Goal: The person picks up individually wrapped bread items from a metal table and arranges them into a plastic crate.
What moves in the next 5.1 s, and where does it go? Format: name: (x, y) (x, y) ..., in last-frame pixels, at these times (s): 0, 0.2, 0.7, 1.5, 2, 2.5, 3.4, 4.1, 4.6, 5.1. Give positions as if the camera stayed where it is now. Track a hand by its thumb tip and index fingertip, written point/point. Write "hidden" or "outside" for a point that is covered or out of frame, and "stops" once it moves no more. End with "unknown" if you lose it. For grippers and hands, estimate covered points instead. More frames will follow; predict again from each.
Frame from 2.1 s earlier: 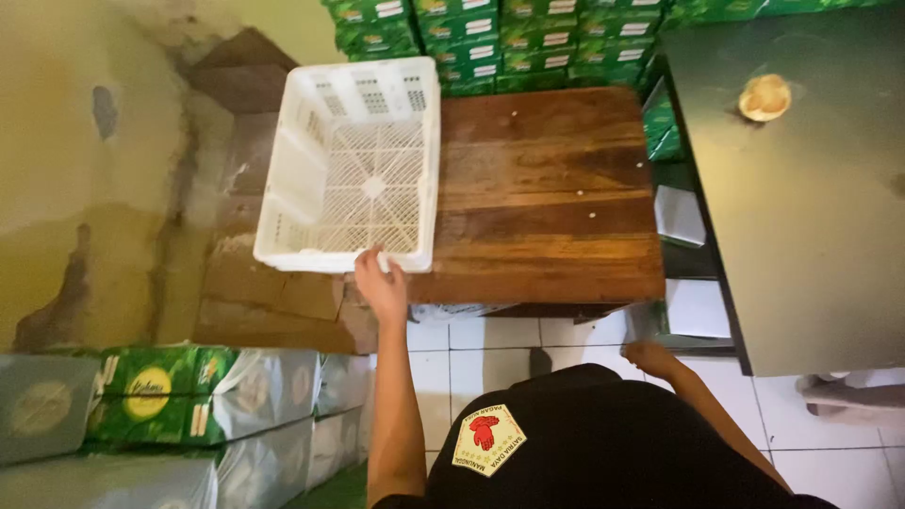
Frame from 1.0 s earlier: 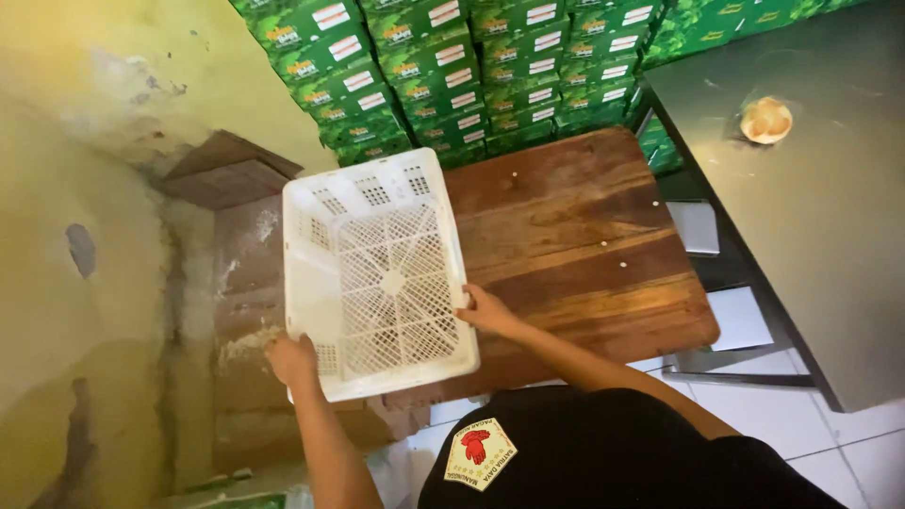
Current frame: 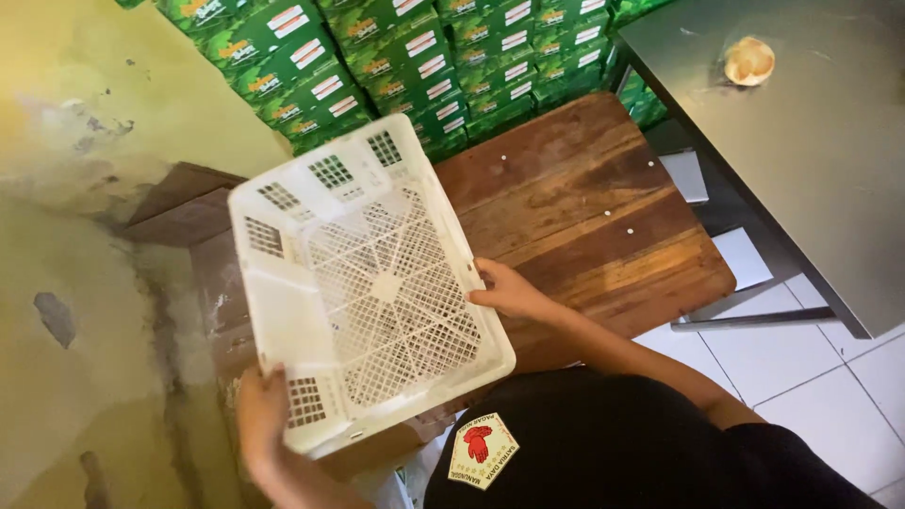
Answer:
white plastic crate: (373, 286) (358, 270) (567, 162) (590, 229) (588, 230) (584, 228) (608, 222) (597, 213) stops
wrapped round bun: (748, 61) (748, 61) (748, 61) (748, 61) (748, 61) (743, 56) (678, 146) (566, 206) (514, 186) (512, 185)
left hand: (276, 370)/(279, 373) (260, 380)/(249, 381) (479, 279)/(446, 255) (541, 301)/(528, 307) (540, 302)/(524, 304) (540, 300)/(526, 308) (593, 226)/(554, 207) (549, 260)/(510, 242) (542, 272)/(506, 247) (540, 267)/(507, 241)
right hand: (470, 298)/(459, 272) (487, 290)/(473, 265) (756, 202)/(735, 182) (686, 249)/(671, 248) (706, 147)/(710, 136) (709, 99)/(708, 74) (728, 149)/(705, 136) (568, 223)/(554, 205) (519, 198)/(517, 182) (543, 216)/(550, 188)

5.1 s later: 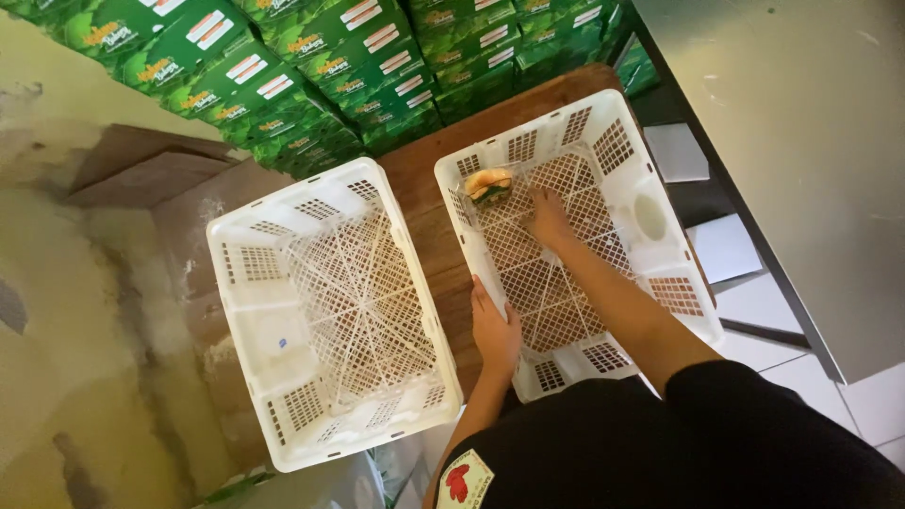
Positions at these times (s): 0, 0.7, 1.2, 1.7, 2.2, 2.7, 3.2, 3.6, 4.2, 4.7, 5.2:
white plastic crate: (570, 252) (571, 250) (565, 249) (547, 255) (543, 261) (543, 255) (550, 252) (559, 252) stops
wrapped round bun: outside outside outside outside outside (875, 86) (773, 127) (552, 199) (539, 285) (492, 211) (483, 203)
left hand: (506, 303)/(471, 273) (498, 306)/(467, 276) (492, 298)/(460, 282) (478, 307)/(451, 295) (476, 315)/(445, 301) (476, 310)/(449, 300) (479, 308)/(453, 301) (511, 305)/(485, 287) (531, 298)/(523, 260) (490, 296)/(448, 271) (491, 295)/(449, 269)
right hand: (520, 222)/(532, 188) (588, 330)/(575, 320) (754, 231)/(740, 217) (904, 160)/(896, 161) outside (830, 114)/(832, 118) (774, 96)/(771, 100) (578, 191)/(564, 180) (549, 294)/(539, 250) (503, 223)/(502, 202) (489, 220)/(500, 188)

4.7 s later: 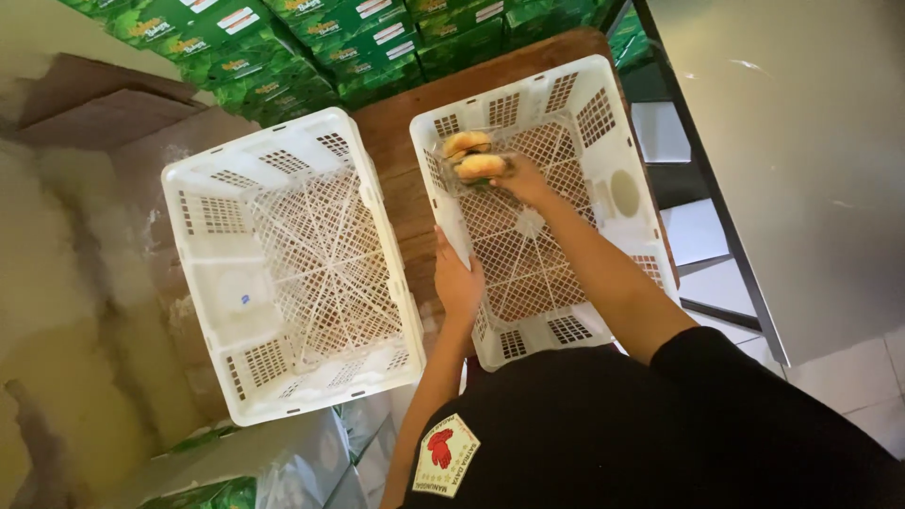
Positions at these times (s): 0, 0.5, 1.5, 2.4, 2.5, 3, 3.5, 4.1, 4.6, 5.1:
white plastic crate: (540, 215) (543, 211) (541, 209) (537, 217) (533, 215) (518, 218) (541, 212) stops
wrapped round bun: (481, 168) (472, 160) (469, 156) stops
wrapped round bun: hidden hidden hidden outside outside (904, 129) (818, 104) (630, 178) (522, 213) (481, 168)
left hand: (472, 254)/(431, 226) (474, 254)/(433, 224) (471, 251)/(431, 223) (471, 250)/(435, 222) (470, 251)/(432, 225) (457, 277)/(417, 267) (491, 252)/(462, 239) (555, 192)/(556, 174) (488, 230)/(474, 210) (473, 262)/(434, 237)
right hand: (491, 183)/(491, 162) (477, 179)/(490, 147) (468, 188)/(470, 174) (663, 182)/(640, 177) (731, 165)/(711, 159) outside (826, 91)/(813, 109) (617, 251)/(630, 227) (544, 219)/(528, 196) (498, 173)/(490, 157)

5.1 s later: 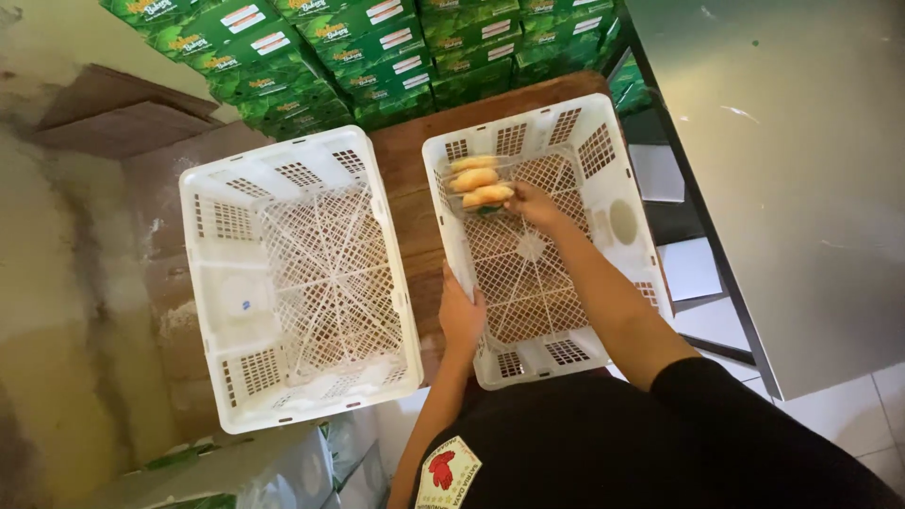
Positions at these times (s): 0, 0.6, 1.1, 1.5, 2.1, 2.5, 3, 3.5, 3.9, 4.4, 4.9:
white plastic crate: (542, 243) (546, 240) (541, 242) (525, 245) (510, 258) (509, 250) (523, 243) (547, 244) (543, 242) (543, 242) (543, 234)
wrapped round bun: outside outside outside outside outside outside (883, 120) (648, 195) (548, 254) (515, 252) (492, 207)
left hand: (476, 286)/(440, 260) (478, 286)/(443, 261) (478, 287)/(443, 263) (464, 289)/(431, 268) (460, 294)/(425, 271) (460, 284)/(425, 263) (469, 277)/(434, 258) (507, 264)/(471, 235) (535, 266)/(517, 238) (503, 275)/(473, 243) (479, 281)/(440, 250)
right hand: (503, 204)/(497, 189) (484, 215)/(495, 188) (626, 257)/(617, 231) (790, 223)/(793, 210) outside outside outside (649, 161)/(652, 154) (536, 222)/(533, 213) (524, 259)/(514, 237) (503, 214)/(504, 199)

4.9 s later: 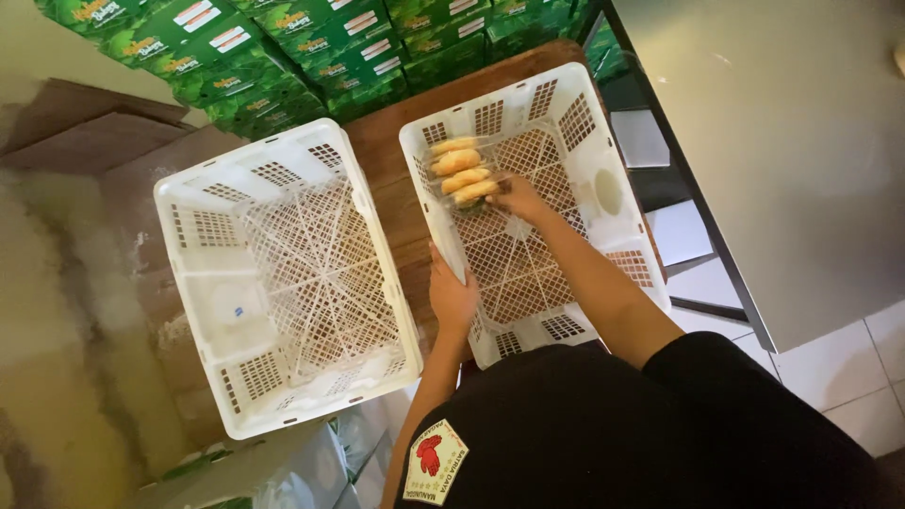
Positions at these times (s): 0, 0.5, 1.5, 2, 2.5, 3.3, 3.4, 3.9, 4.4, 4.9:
white plastic crate: (529, 216) (529, 215) (519, 219) (498, 229) (493, 233) (529, 216) stops
wrapped round bun: outside outside outside outside outside (716, 104) (625, 164) (531, 235) (481, 217) (481, 217)
left hand: (469, 270)/(426, 243) (467, 269)/(426, 242) (458, 266)/(432, 258) (447, 273)/(412, 264) (450, 274)/(416, 264) (571, 199)/(546, 176) (580, 200)/(553, 176) (504, 258)/(475, 236) (481, 268)/(434, 246) (482, 266)/(432, 246)
right hand: (488, 199)/(488, 184) (479, 207)/(487, 183) (698, 169)/(692, 154) (885, 136)/(881, 137) outside/(904, 93) (746, 127)/(742, 131) (661, 179)/(649, 167) (537, 249)/(527, 227) (486, 229)/(485, 206) (487, 227)/(517, 208)

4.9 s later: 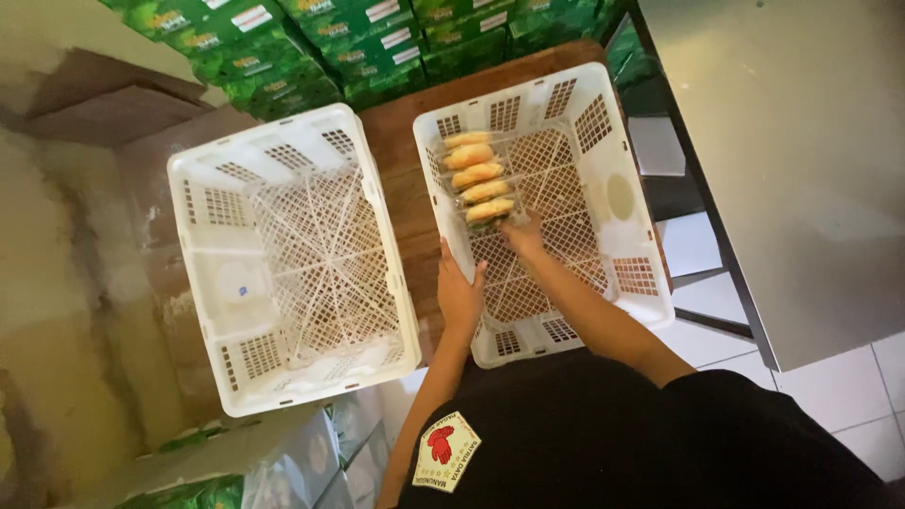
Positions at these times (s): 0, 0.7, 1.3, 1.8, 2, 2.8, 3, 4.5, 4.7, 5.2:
wrapped round bun: hidden outside outside outside outside (899, 117) outside (518, 293) (510, 295) (504, 280)
left hand: (487, 261)/(439, 238) (485, 262)/(441, 236) (483, 265)/(439, 236) (481, 266)/(443, 238) (477, 267)/(438, 242) (470, 267)/(440, 252) (470, 267)/(439, 251) (502, 293)/(495, 280) (494, 289)/(494, 281) (483, 281)/(481, 281)
right hand: (495, 223)/(527, 206) (480, 209)/(499, 207) (486, 236)/(497, 217) (592, 261)/(574, 252) (720, 209)/(702, 203) (890, 160)/(887, 161) (889, 150)/(898, 153) (509, 280)/(507, 278) (502, 281)/(500, 276) (518, 263)/(519, 253)

